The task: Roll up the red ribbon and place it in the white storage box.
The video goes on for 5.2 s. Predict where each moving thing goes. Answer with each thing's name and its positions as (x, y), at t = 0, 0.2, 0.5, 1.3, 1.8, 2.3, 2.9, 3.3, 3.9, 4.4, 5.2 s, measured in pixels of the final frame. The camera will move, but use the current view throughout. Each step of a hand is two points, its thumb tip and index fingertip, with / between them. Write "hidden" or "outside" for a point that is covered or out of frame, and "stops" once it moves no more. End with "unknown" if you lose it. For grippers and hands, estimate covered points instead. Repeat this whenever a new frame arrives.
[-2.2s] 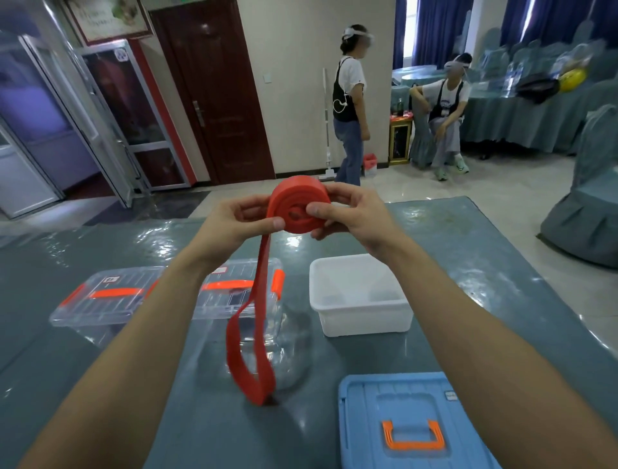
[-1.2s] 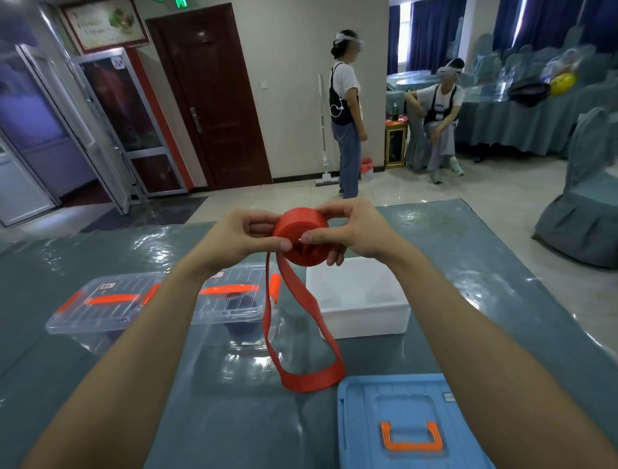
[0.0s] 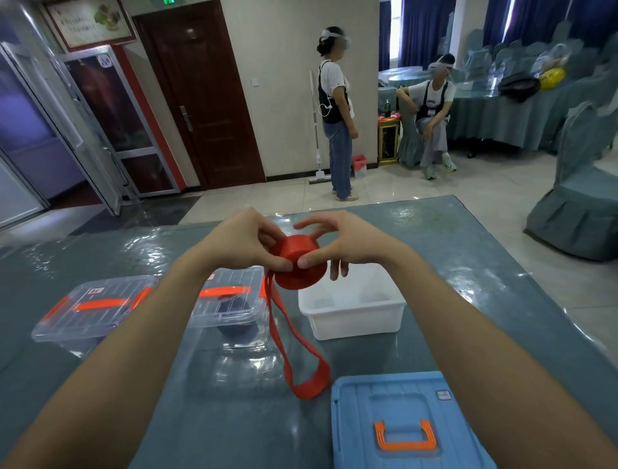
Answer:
red ribbon: (297, 262) (296, 262) (298, 246) (292, 254) (293, 250) (290, 250) (293, 265) (292, 242) (292, 263) (293, 245) (287, 264)
left hand: (292, 267)/(292, 245) (291, 267)/(295, 246) (286, 255)/(288, 231) (285, 260)/(286, 234) (282, 252)/(280, 234) (277, 250)/(282, 227) (291, 265)/(290, 246) (270, 256)/(274, 235) (279, 269)/(280, 250) (280, 253)/(281, 232) (282, 250)/(279, 234)
right hand: (302, 264)/(299, 228) (298, 264)/(298, 241) (302, 240)/(308, 225) (294, 265)/(297, 244) (300, 258)/(296, 242) (297, 251)/(296, 233) (297, 277)/(294, 246) (298, 245)/(298, 229) (300, 270)/(301, 240) (300, 243)/(301, 225) (299, 274)/(298, 251)

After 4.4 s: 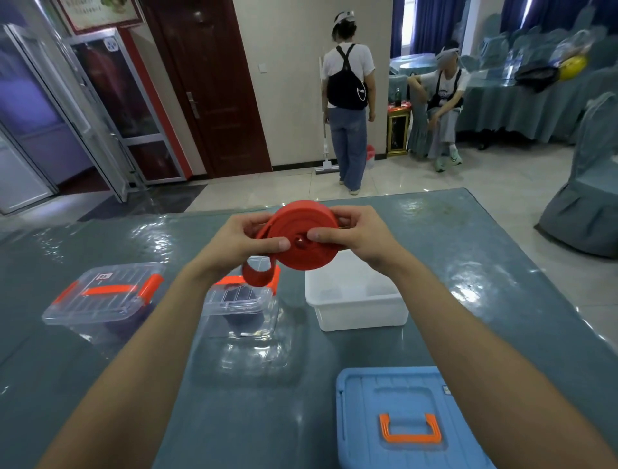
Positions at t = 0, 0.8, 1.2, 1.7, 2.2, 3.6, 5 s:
red ribbon: (303, 236) (297, 254) (301, 242) (315, 241) (339, 251) (350, 303) (359, 292)
left hand: (290, 243)/(291, 222) (293, 240)/(289, 224) (265, 208)/(272, 212) (314, 245)/(297, 212) (334, 254)/(327, 232) (348, 302)/(341, 300) (348, 307)/(340, 312)
right hand: (311, 234)/(311, 215) (308, 265)/(307, 242) (312, 252)/(311, 233) (320, 248)/(323, 240) (336, 244)/(344, 225) (357, 316)/(360, 285) (354, 307)/(373, 312)

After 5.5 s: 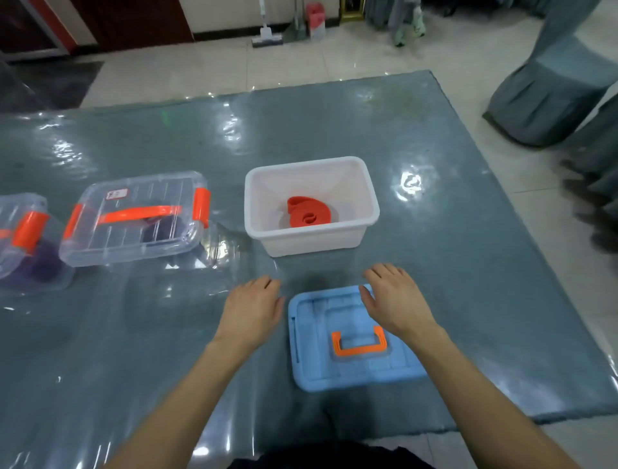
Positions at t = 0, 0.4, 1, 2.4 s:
blue lid with orange handle: (357, 336) (357, 334) (308, 303) (308, 201)
left hand: (278, 296)/(274, 290) (297, 336)/(280, 340) (241, 308)/(230, 314) (249, 207)/(243, 207)
right hand: (369, 288)/(372, 283) (414, 335)/(417, 313) (382, 301)/(388, 277) (369, 197)/(371, 178)

